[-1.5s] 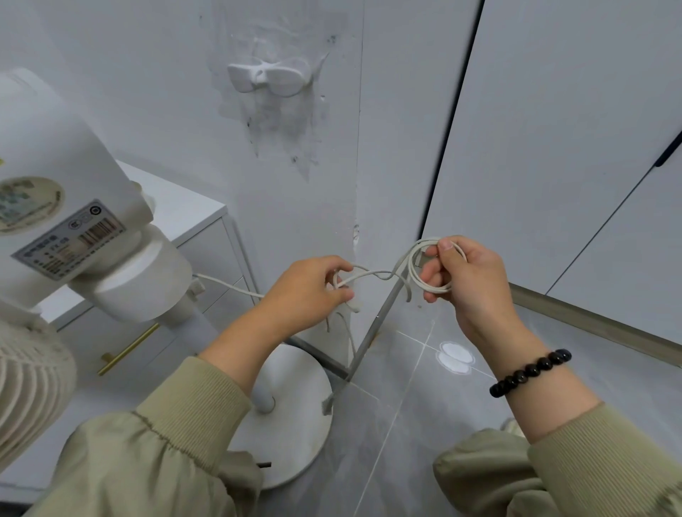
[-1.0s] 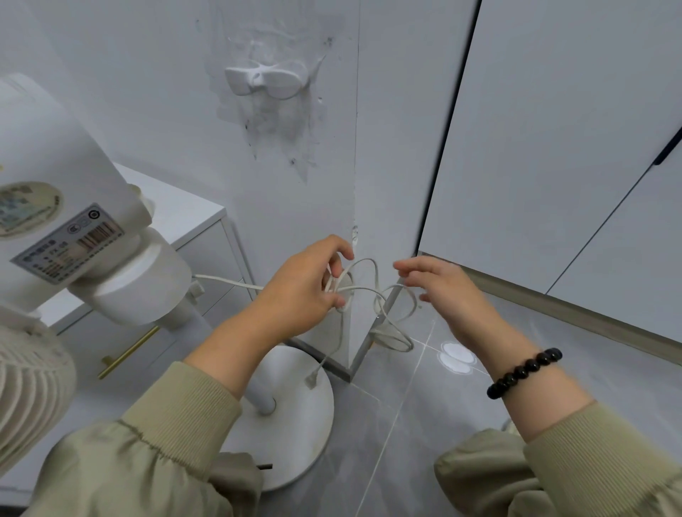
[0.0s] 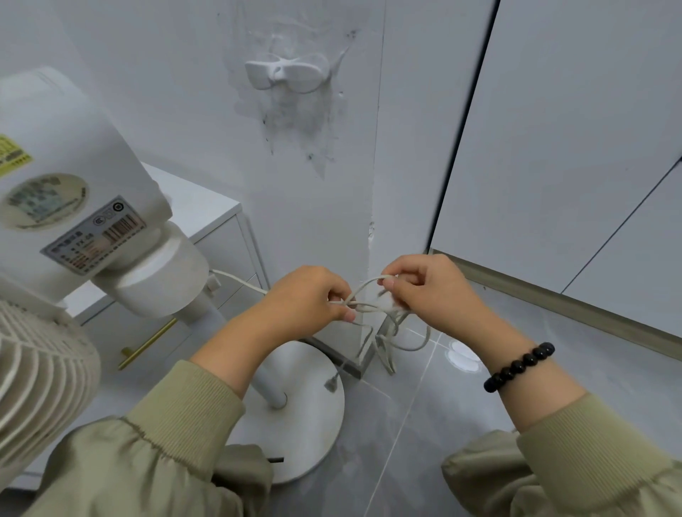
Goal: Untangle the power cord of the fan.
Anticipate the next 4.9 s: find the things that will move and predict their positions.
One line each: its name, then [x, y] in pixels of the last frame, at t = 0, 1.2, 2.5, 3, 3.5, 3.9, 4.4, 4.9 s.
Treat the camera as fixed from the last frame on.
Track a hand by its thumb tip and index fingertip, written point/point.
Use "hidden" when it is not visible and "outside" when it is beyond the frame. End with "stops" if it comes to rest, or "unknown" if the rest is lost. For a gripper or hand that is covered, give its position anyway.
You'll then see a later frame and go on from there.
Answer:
white fan power cord: [382, 311] [396, 301] [386, 287] [400, 316] [403, 307] [402, 298] [362, 270] [391, 274]
left hand: [358, 312]/[353, 305] [371, 289]/[368, 304] [366, 264]/[363, 287] [395, 293]/[403, 294] [382, 261]/[373, 292] [374, 245]/[370, 276] [316, 219]/[323, 240] [348, 233]/[354, 252]
right hand: [382, 278]/[380, 291] [413, 273]/[418, 273] [405, 275]/[416, 261] [414, 274]/[399, 274] [435, 265]/[441, 274] [454, 280]/[460, 286] [461, 265]/[465, 282] [447, 255]/[429, 245]

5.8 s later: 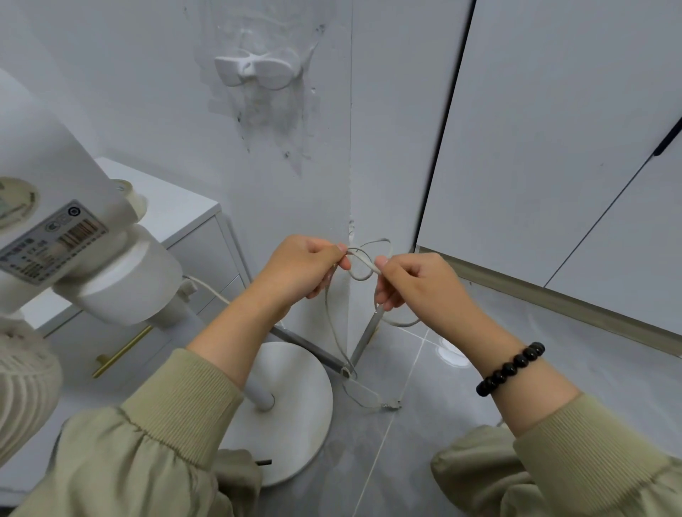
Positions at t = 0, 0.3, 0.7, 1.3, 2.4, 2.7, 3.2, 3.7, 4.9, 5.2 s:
white fan power cord: [365, 263] [375, 257] [361, 274] [401, 261] [390, 280] [393, 284] [413, 267] [402, 276] [390, 278] [366, 285]
left hand: [342, 243]/[349, 268] [361, 245]/[353, 251] [345, 244]/[343, 223] [337, 260]/[324, 288] [347, 272]/[366, 268] [349, 275]/[365, 268] [307, 274]/[337, 278] [355, 281]/[334, 297] [306, 235]/[321, 249] [334, 260]/[342, 271]
right hand: [376, 259]/[378, 294] [393, 277]/[384, 262] [400, 272]/[379, 276] [464, 237]/[444, 238] [414, 280]/[383, 234] [400, 258]/[397, 232] [392, 281]/[396, 303] [383, 301]/[401, 340] [431, 291]/[406, 284] [382, 293]/[353, 275]

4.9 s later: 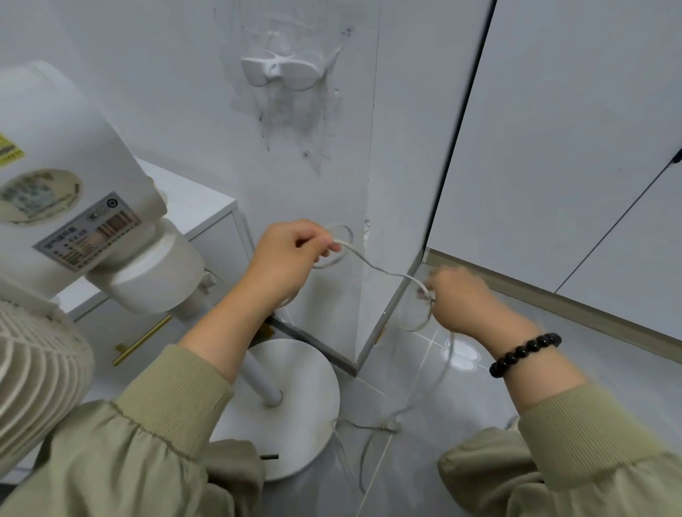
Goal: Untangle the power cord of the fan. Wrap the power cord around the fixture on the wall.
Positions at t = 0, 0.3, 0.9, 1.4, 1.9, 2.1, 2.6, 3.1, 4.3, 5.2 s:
white fan power cord: [405, 277] [381, 284] [404, 285] [393, 226] [375, 153] [299, 196] [374, 102] [337, 121] [225, 130] [215, 106]
left hand: [324, 233]/[338, 247] [351, 258]/[359, 269] [368, 254]/[358, 272] [336, 148]/[340, 156] [232, 61]/[216, 74] [230, 61]/[214, 76] [168, 42]/[175, 51] [245, 105]/[222, 101] [192, 122]/[234, 133] [213, 13]/[212, 21]
right hand: [444, 292]/[419, 285] [396, 292]/[368, 273] [411, 269]/[398, 279] [384, 251]/[429, 259] [469, 164]/[426, 173] [358, 144]/[302, 109] [307, 4]/[302, 32] [303, 20]/[303, 9] [291, 116]/[278, 113] [290, 71]/[299, 95]

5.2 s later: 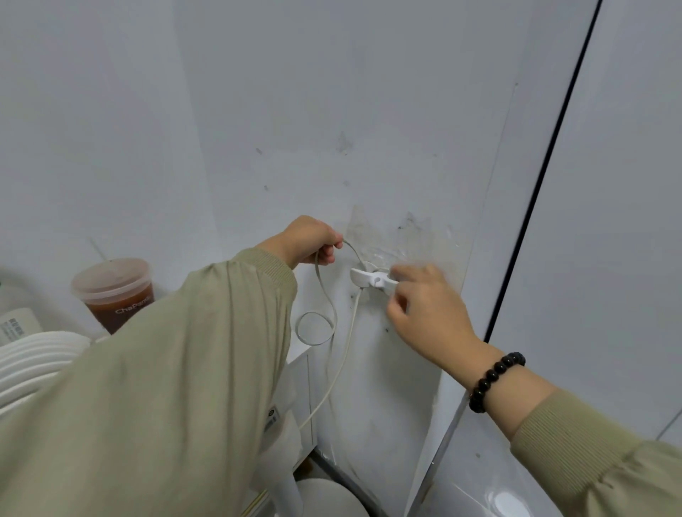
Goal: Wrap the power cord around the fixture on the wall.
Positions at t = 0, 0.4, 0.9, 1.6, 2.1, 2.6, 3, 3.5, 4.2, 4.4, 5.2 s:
white fan power cord: [328, 298] [323, 275] [357, 283] [454, 201] [552, 181] [628, 188] outside [561, 245] [543, 250] [481, 273] [427, 282]
left hand: [338, 239]/[339, 248] [355, 199]/[354, 214] [338, 181]/[362, 181] [367, 213]/[355, 216] [426, 160]/[411, 183] [411, 177]/[387, 185] [415, 197]/[404, 207] [475, 214]/[455, 233] [416, 244]/[417, 256] [429, 254]/[430, 257] [397, 271]/[397, 267]
right hand: [395, 293]/[399, 309] [401, 276]/[392, 289] [372, 226]/[334, 274] [461, 186]/[466, 185] [559, 186]/[589, 194] outside outside [681, 237]/[629, 237] [565, 256]/[564, 275] [498, 266]/[496, 284] [467, 286]/[463, 301]

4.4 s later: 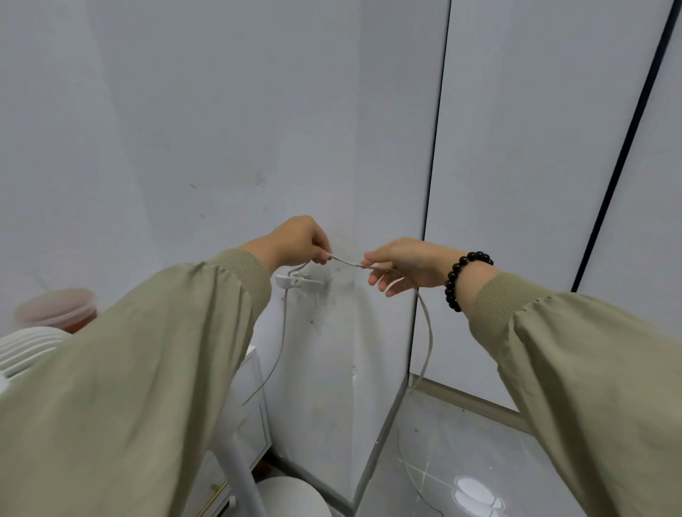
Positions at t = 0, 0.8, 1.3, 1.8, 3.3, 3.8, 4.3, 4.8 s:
white fan power cord: [357, 265] [327, 278] [326, 276] [325, 280] [267, 277] [272, 255] [255, 260] [268, 225]
left hand: [323, 256]/[325, 259] [307, 272]/[307, 269] [295, 272]/[307, 278] [295, 279]/[311, 285] [262, 279]/[260, 286] [264, 252]/[267, 257] [238, 265]/[242, 271] [240, 234]/[248, 245]
right hand: [365, 260]/[365, 272] [352, 276]/[349, 287] [346, 282]/[351, 294] [345, 275]/[346, 287] [323, 295]/[328, 311] [302, 289]/[308, 293] [273, 264]/[280, 272] [299, 235]/[295, 252]

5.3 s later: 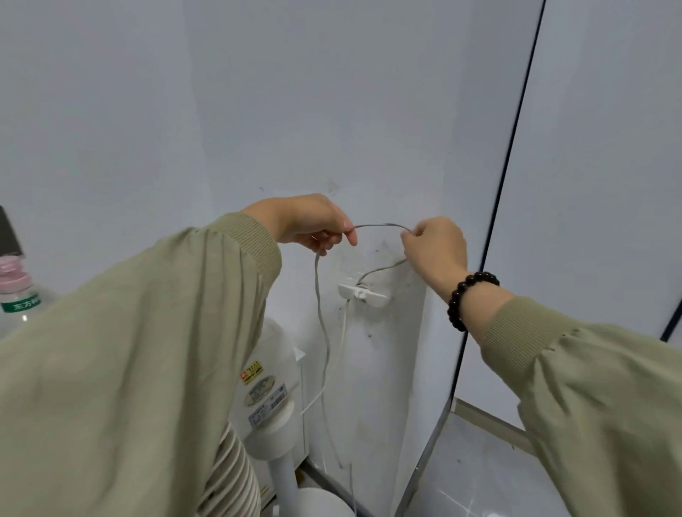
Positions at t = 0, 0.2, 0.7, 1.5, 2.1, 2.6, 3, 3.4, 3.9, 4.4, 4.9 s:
white fan power cord: [373, 225] [390, 226] [410, 240] [419, 240] [406, 239] [441, 280] [425, 305] [413, 403] [366, 368] [438, 352] [389, 292]
left hand: [348, 227]/[355, 244] [371, 227]/[378, 245] [397, 239]/[393, 258] [392, 235]/[393, 258] [392, 248]/[393, 261] [313, 188]/[325, 221] [324, 299]/[362, 302] [326, 306]/[320, 300] [360, 287]/[369, 291] [357, 283]/[380, 286] [351, 293]/[375, 297]
right hand: [409, 231]/[418, 252] [406, 224]/[427, 249] [429, 231]/[436, 245] [452, 241]/[449, 246] [422, 231]/[431, 242] [487, 233]/[467, 237] [450, 268]/[438, 272] [442, 310]/[451, 322] [418, 332]/[391, 328] [399, 282]/[400, 305] [419, 305]/[415, 317]

